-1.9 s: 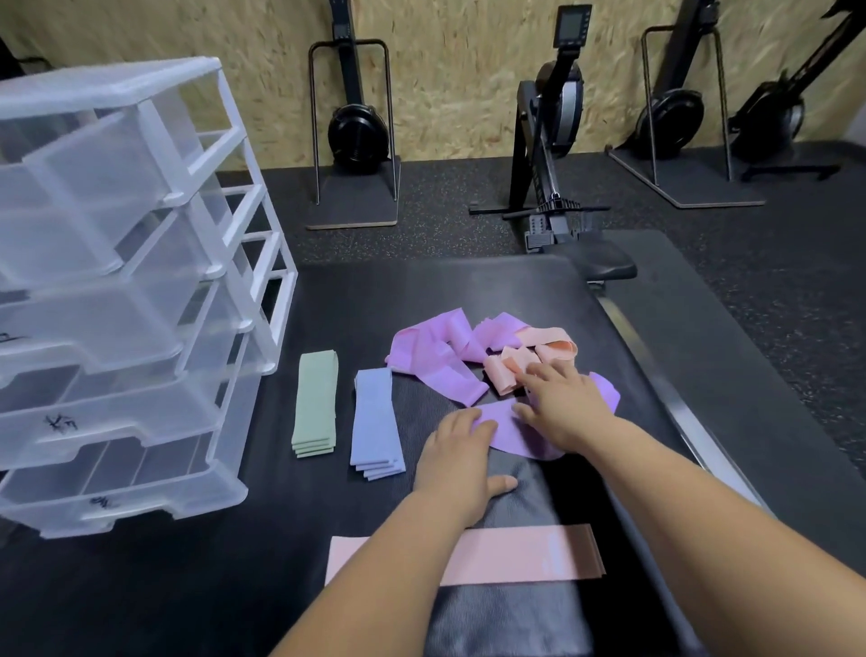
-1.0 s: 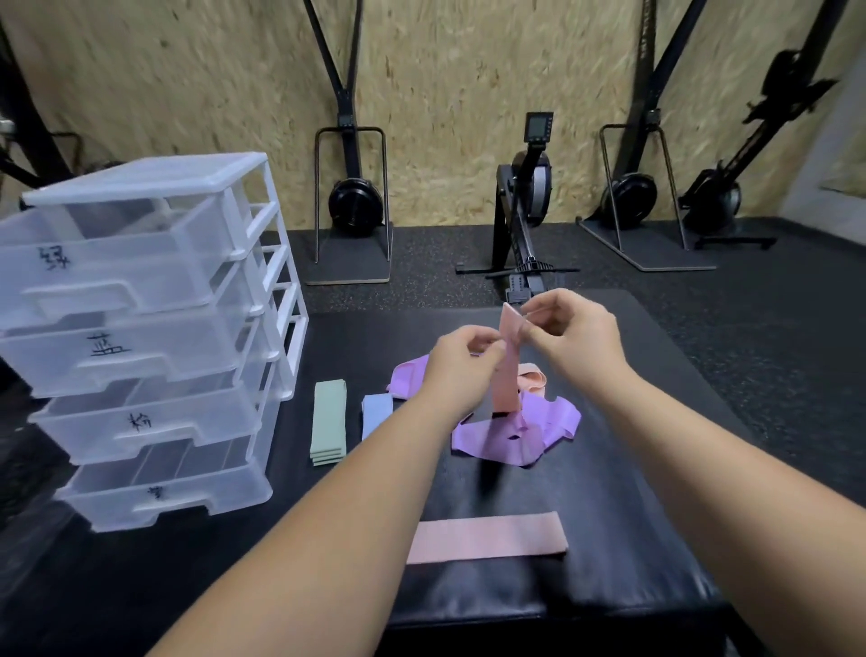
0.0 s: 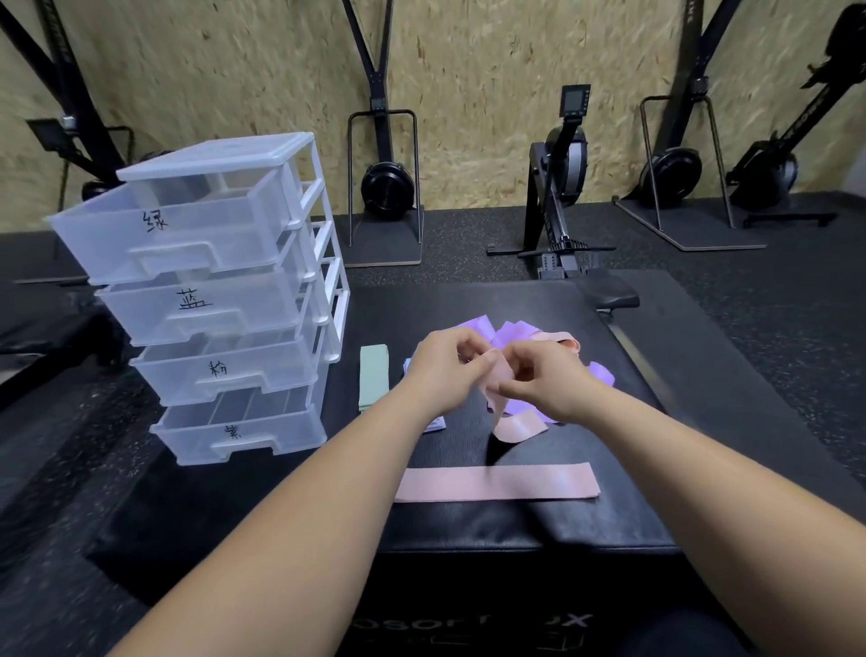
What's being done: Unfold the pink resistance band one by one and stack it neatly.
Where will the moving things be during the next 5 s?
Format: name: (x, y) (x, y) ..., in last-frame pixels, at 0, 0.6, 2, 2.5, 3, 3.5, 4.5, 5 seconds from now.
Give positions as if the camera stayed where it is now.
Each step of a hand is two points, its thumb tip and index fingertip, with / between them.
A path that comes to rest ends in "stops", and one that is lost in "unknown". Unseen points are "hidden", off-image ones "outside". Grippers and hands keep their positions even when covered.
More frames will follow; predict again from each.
pink resistance band: (506, 400) (490, 417) (494, 482) (501, 480) stops
pink resistance band: (558, 340) (558, 340) (558, 340) (558, 340) (558, 340) (553, 339) (548, 340) (516, 372)
left hand: (491, 355)/(490, 358) (396, 381)/(396, 383) (429, 509)/(433, 462) (450, 488)/(446, 447) (538, 414)/(529, 378) (552, 426)/(538, 379) (551, 351)/(540, 327) (506, 373)/(494, 370)
right hand: (497, 385)/(503, 381) (574, 444)/(576, 439) (563, 507)/(550, 463) (554, 476)/(551, 446) (564, 375)/(564, 354) (553, 356)/(562, 354) (558, 318)/(549, 321) (534, 366)/(526, 369)

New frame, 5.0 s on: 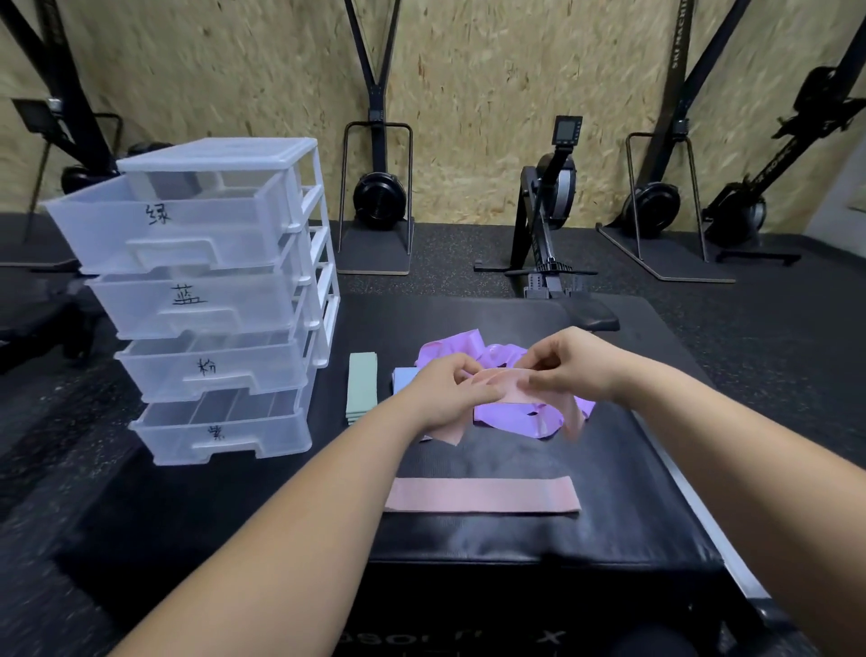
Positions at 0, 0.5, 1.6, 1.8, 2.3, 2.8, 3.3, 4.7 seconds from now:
pink resistance band: (507, 386) (497, 399) (516, 399) (500, 392) (481, 433) (480, 478) (476, 493) (480, 493)
left hand: (499, 386)/(486, 383) (436, 389)/(435, 399) (521, 338)/(511, 343) (498, 326)/(495, 333) (396, 395)/(397, 398) (389, 460)/(383, 470) (387, 476)/(384, 466) (491, 518)/(490, 475)
right hand: (525, 381)/(517, 384) (549, 432)/(541, 411) (511, 353)/(522, 334) (505, 389)/(507, 375) (552, 465)/(558, 456) (562, 482)/(562, 462) (554, 497)/(556, 477) (568, 491)/(574, 475)

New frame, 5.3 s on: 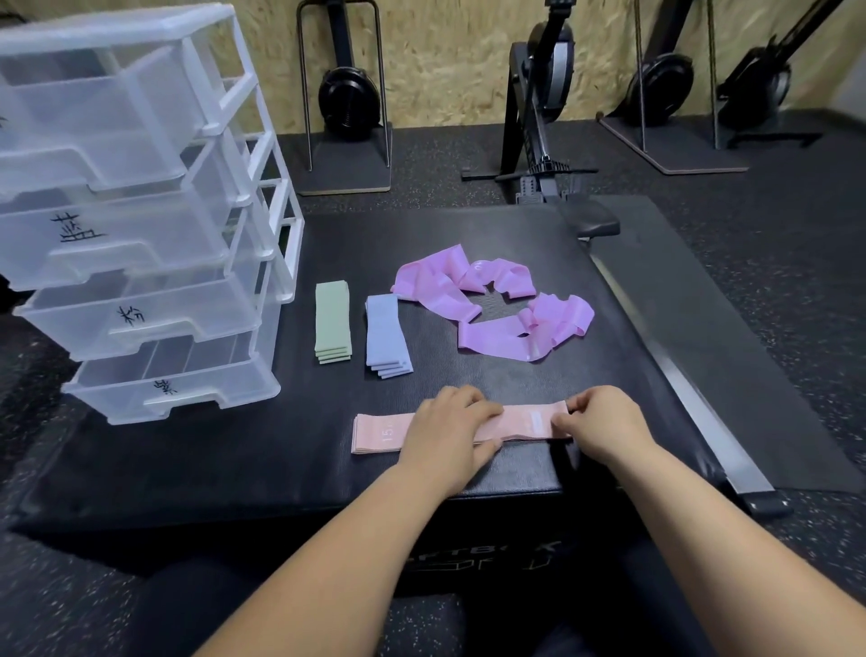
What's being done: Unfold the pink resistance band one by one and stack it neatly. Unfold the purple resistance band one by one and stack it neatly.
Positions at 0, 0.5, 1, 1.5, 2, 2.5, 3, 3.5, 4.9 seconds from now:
stack of pink resistance bands: (467, 428) (469, 424) (439, 431) (397, 420) (383, 431) (392, 432) (319, 415) (280, 431) (292, 426)
left hand: (501, 439)/(499, 407) (500, 427)/(498, 400) (448, 401)/(446, 393) (353, 402)/(358, 389) (334, 430)/(331, 398) (376, 432)/(379, 403) (337, 419)/(334, 401) (284, 429)/(272, 420) (476, 400)/(472, 376)
right hand: (560, 425)/(562, 428) (550, 397)/(560, 381) (457, 420)/(475, 380) (437, 446)/(431, 382) (422, 451)/(419, 423) (427, 433)/(440, 395) (361, 362)/(346, 333) (318, 388)/(308, 365) (527, 398)/(535, 368)

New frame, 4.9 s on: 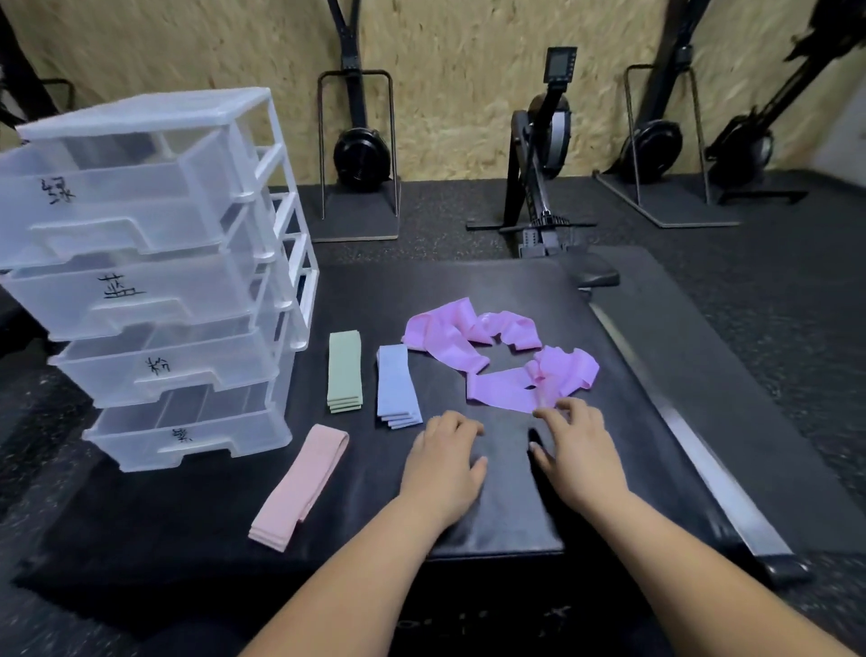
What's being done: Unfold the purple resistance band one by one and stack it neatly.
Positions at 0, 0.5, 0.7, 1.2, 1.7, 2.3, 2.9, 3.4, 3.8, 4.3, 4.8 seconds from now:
purple resistance band: (513, 389) (525, 389) (520, 393) (523, 391) (535, 384) (508, 403) (498, 446) (518, 470) (513, 479) stops
left hand: (485, 453)/(481, 428) (494, 456)/(484, 438) (492, 457)/(482, 438) (494, 456)/(484, 435) (504, 406)/(500, 379) (509, 368)/(501, 374) (435, 475)/(416, 473) (418, 466)/(415, 445) (421, 474)/(418, 441) (488, 432)/(481, 401) (494, 430)/(478, 392)
right hand: (534, 451)/(542, 421) (539, 436)/(542, 432) (541, 428)/(552, 406) (535, 417)/(538, 420) (564, 379)/(560, 384) (532, 334)/(532, 337) (601, 414)/(600, 420) (611, 464)/(617, 447) (609, 475)/(615, 452) (558, 415)/(554, 392) (487, 372)/(475, 368)

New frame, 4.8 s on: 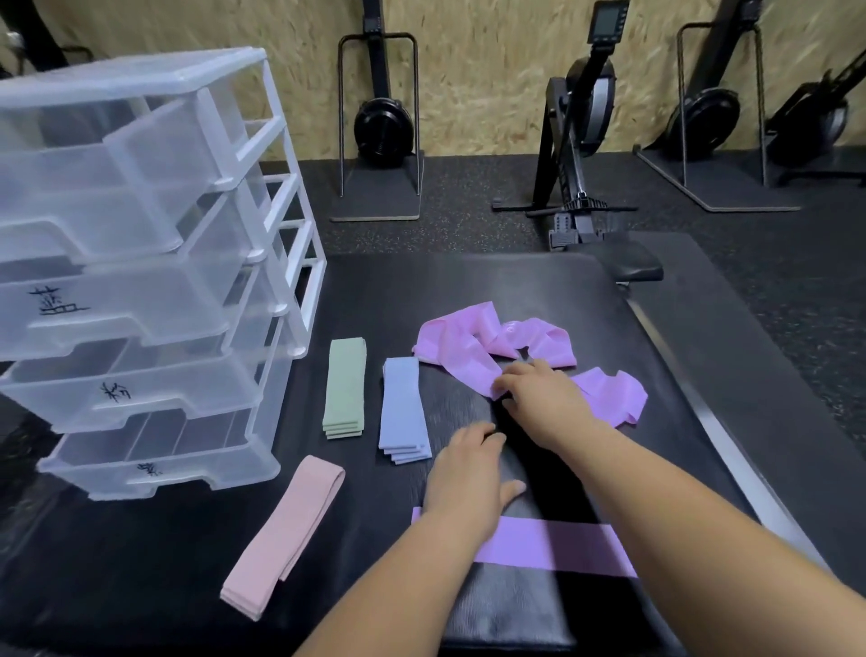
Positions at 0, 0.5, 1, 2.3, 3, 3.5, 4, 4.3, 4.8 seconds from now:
purple resistance band: (467, 351) (528, 365) (586, 457) (569, 442) (589, 423) (563, 485) (536, 513) (550, 538) (546, 551)
left hand: (518, 474)/(499, 423) (521, 477)/(504, 429) (533, 492)/(519, 443) (526, 494)/(513, 431) (577, 348)/(575, 343) (544, 376)/(544, 374) (410, 430)/(404, 432) (420, 499)/(412, 491) (420, 522)/(416, 514)
right hand: (511, 397)/(497, 391) (573, 371)/(571, 376) (656, 510)/(642, 505) (552, 407)/(547, 408) (595, 341)/(593, 321) (551, 445)/(558, 434) (637, 574)/(647, 554) (680, 569)/(673, 540) (660, 551)/(660, 519)

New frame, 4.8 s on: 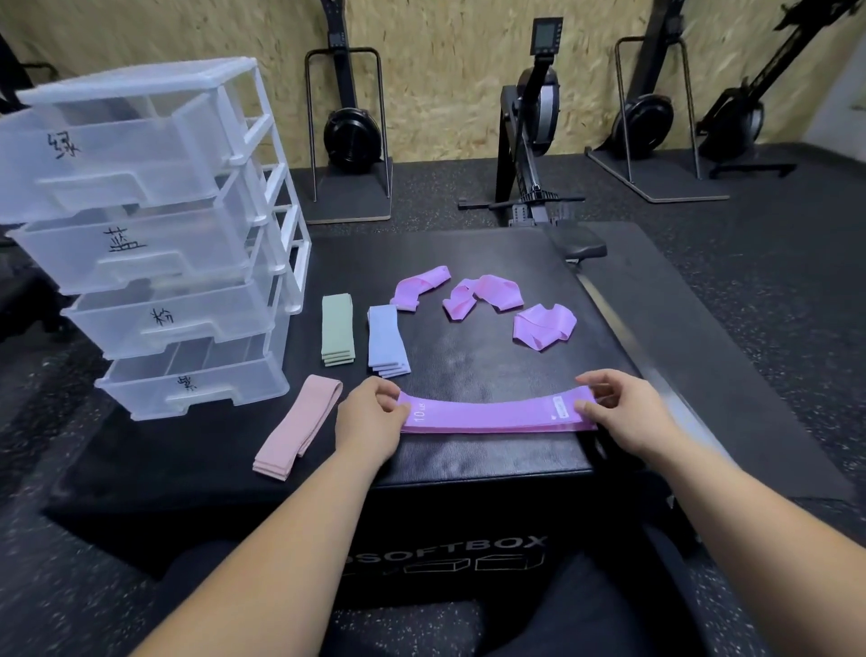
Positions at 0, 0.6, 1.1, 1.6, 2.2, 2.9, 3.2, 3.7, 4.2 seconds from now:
purple resistance band: (544, 325) (544, 325) (544, 325) (544, 325) (531, 315) (523, 291) (515, 290) (481, 309) (475, 291)
left hand: (403, 406)/(400, 398) (413, 423)/(410, 391) (413, 429)/(419, 397) (469, 389)/(466, 361) (497, 378)/(484, 342) (504, 302)/(490, 273) (496, 304)/(498, 284) (483, 261)/(480, 244) (473, 239)/(481, 239)
right hand: (578, 409)/(577, 387) (574, 434)/(573, 400) (574, 434)/(567, 409) (545, 384)/(542, 367) (521, 334)/(527, 335) (534, 258)/(529, 263) (538, 235)/(531, 242) (506, 279)/(503, 268) (509, 241)/(503, 247)

